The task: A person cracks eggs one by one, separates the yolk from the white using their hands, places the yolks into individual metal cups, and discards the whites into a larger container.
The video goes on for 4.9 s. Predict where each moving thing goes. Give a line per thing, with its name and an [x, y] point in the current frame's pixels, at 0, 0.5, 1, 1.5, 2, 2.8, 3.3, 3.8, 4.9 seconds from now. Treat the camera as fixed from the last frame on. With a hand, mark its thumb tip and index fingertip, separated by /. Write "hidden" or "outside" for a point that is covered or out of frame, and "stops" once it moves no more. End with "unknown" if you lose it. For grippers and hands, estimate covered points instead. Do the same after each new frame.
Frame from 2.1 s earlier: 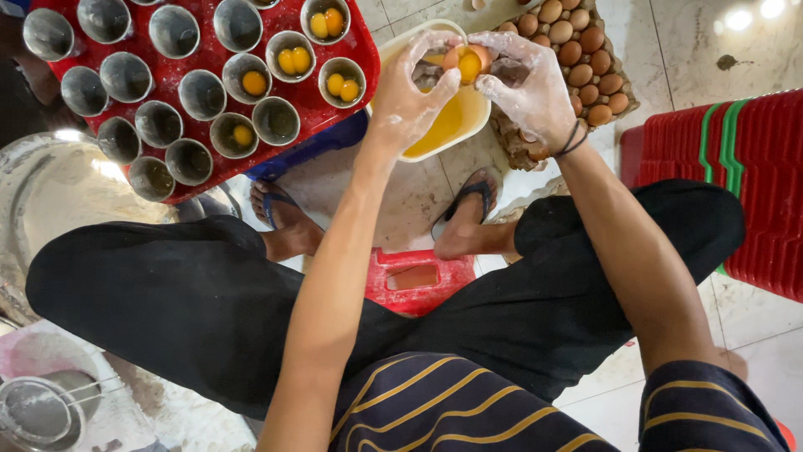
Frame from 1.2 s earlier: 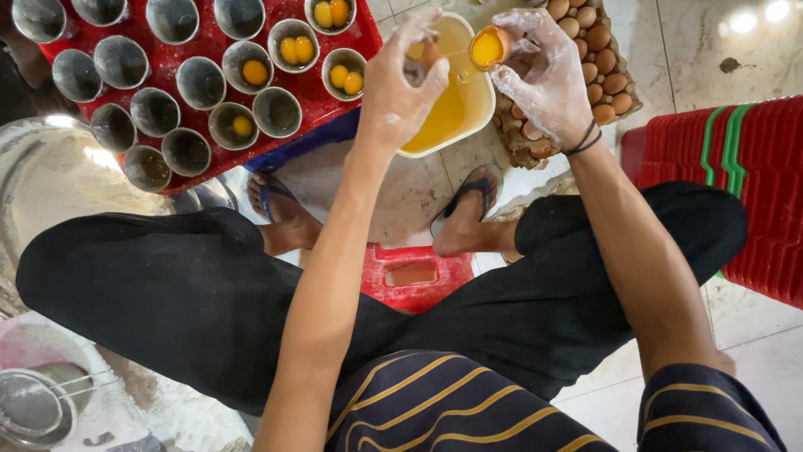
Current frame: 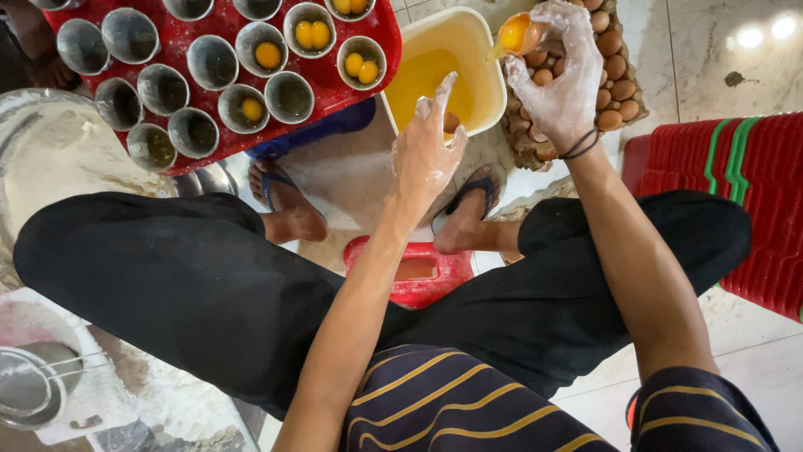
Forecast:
brown egg: [518, 34] [502, 32] outside outside [428, 42] [592, 96] hidden hidden hidden
brown eggshell half: [449, 122] [443, 128] [433, 141] [415, 132] [387, 69] hidden hidden hidden hidden
brown egg: [609, 121] [609, 121] hidden hidden hidden hidden [621, 100] [497, 114] [483, 68]
left hand: [462, 128]/[449, 74] [455, 136]/[440, 92] [440, 144]/[430, 110] [426, 140]/[411, 116] [404, 81]/[387, 60] [486, 106]/[486, 74] [392, 132]/[388, 119] [386, 132]/[384, 115] [482, 84]/[483, 50]
right hand: [512, 49]/[534, 21] [496, 52]/[518, 26] outside outside outside [602, 100]/[608, 93] [605, 107]/[616, 94] [490, 125]/[497, 95] [493, 81]/[494, 47]

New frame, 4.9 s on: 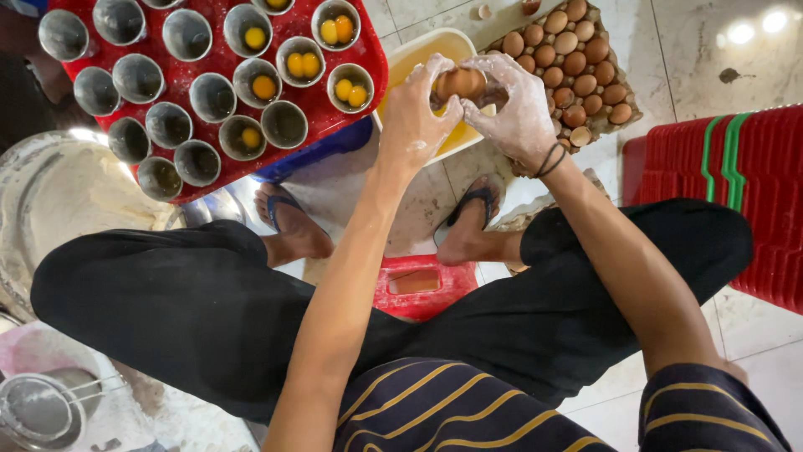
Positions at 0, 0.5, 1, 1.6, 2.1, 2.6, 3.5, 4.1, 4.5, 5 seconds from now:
brown egg: [460, 84] [481, 62] [482, 65] [496, 49] [502, 33] [368, 58] [270, 119] [455, 64] [583, 101] hidden
brown eggshell half: hidden hidden hidden [425, 94] [428, 120] [409, 141] hidden hidden hidden hidden
left hand: [454, 100]/[451, 68] [465, 76]/[471, 41] [461, 81]/[467, 46] [438, 109]/[427, 55] [441, 130]/[419, 76] [422, 145]/[409, 126] [440, 163]/[433, 156] [453, 84]/[441, 53] [460, 94]/[453, 64] [401, 111]/[392, 99]
right hand: [463, 96]/[460, 66] [489, 79]/[488, 46] [491, 86]/[491, 46] [501, 71]/[510, 31] [498, 59]/[518, 9] [371, 80]/[373, 51] [287, 128]/[262, 111] [471, 78]/[467, 53] [586, 108]/[583, 94] [590, 98]/[606, 92]

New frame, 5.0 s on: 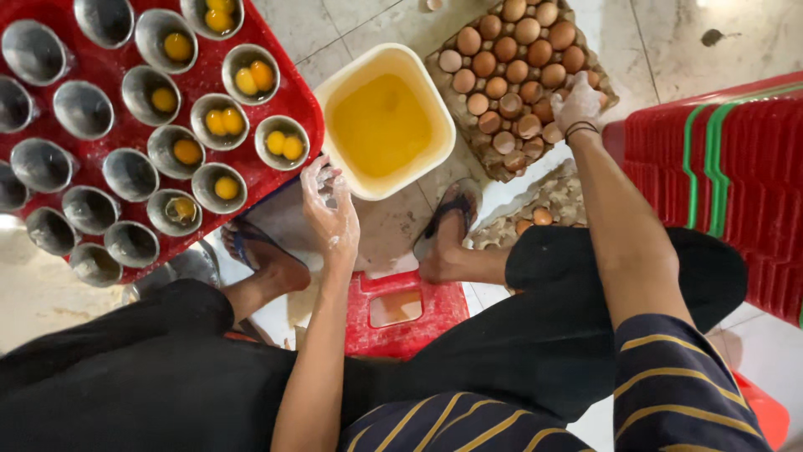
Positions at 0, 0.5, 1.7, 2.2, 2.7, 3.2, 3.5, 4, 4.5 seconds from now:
brown egg: [575, 83] [456, 127] [385, 166] [403, 154] [400, 163] [407, 159] [417, 144] [396, 122] [92, 203]
left hand: [335, 173]/[325, 157] [368, 180]/[370, 166] [369, 184]/[368, 160] [350, 178]/[328, 141] [372, 199]/[350, 152] [382, 203]/[357, 157] [381, 210]/[358, 166] [373, 205]/[351, 172] [383, 203]/[369, 172]
right hand: [556, 94]/[572, 85] [454, 141]/[446, 112] [383, 192]/[379, 154] [402, 179]/[397, 145] [390, 182]/[387, 153] [404, 162]/[399, 143] [402, 170]/[398, 135] [386, 132]/[376, 117] [113, 223]/[62, 196]

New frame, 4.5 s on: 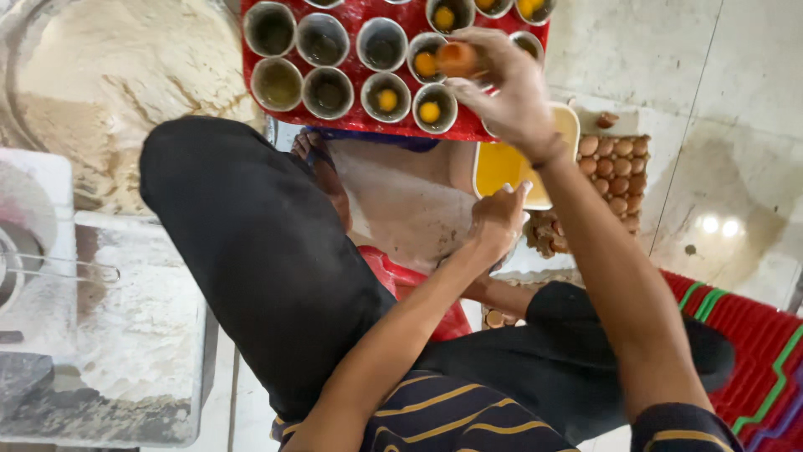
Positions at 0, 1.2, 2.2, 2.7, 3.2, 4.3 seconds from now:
brown egg: [458, 59] [604, 156] [650, 232] hidden hidden hidden
brown egg: [640, 246] [640, 246] [624, 245] [618, 244] [554, 205] [591, 188]
left hand: [521, 211]/[525, 183] [603, 153]/[601, 139] [607, 191]/[616, 186] [534, 179]/[542, 170] [548, 181]/[558, 174] [599, 204]/[612, 175]
right hand: [449, 83]/[456, 39] [591, 166]/[608, 140] [642, 239]/[655, 227] [629, 235]/[649, 235] [565, 212]/[578, 191] [603, 208]/[625, 178]

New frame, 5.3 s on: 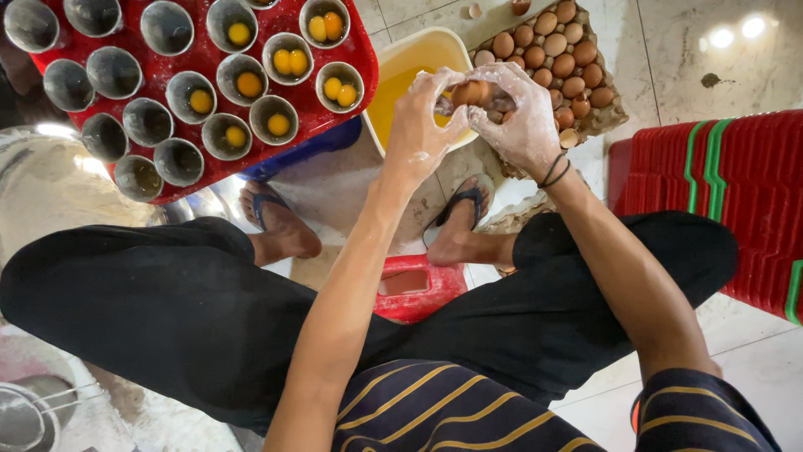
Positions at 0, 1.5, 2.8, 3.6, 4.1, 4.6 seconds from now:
brown egg: [473, 94] [473, 90] [141, 56] [217, 34] [483, 87] [585, 109]
left hand: [463, 111]/[461, 78] [428, 110]/[423, 74] [391, 148]/[393, 135] [377, 140]/[382, 129] [469, 91]/[474, 77] [431, 124]/[438, 113]
right hand: [478, 111]/[470, 78] [470, 101]/[476, 75] [153, 82]/[140, 34] [229, 46]/[226, 20] [485, 99]/[491, 83] [587, 121]/[584, 118]

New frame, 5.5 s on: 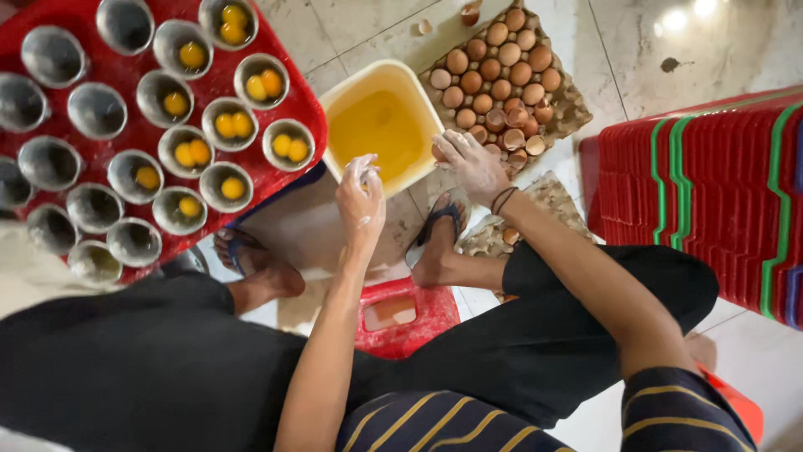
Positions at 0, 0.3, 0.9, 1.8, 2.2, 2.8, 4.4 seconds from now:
brown egg: [443, 149] [438, 149] [418, 163] [425, 145] [423, 140] [432, 135] hidden
brown eggshell half: hidden hidden hidden hidden hidden [387, 133] [354, 156]
left hand: [369, 170]/[374, 155] [374, 174]/[382, 155] [418, 180]/[415, 145] [419, 163]/[411, 132] [405, 144]/[405, 115] [379, 152]/[383, 113] [352, 175]/[348, 142]
right hand: [438, 159]/[441, 130] [434, 163]/[432, 135] [419, 165]/[421, 148] [427, 161]/[416, 129] [436, 155]/[424, 118] [437, 157]/[436, 110] [157, 18]/[164, 6]

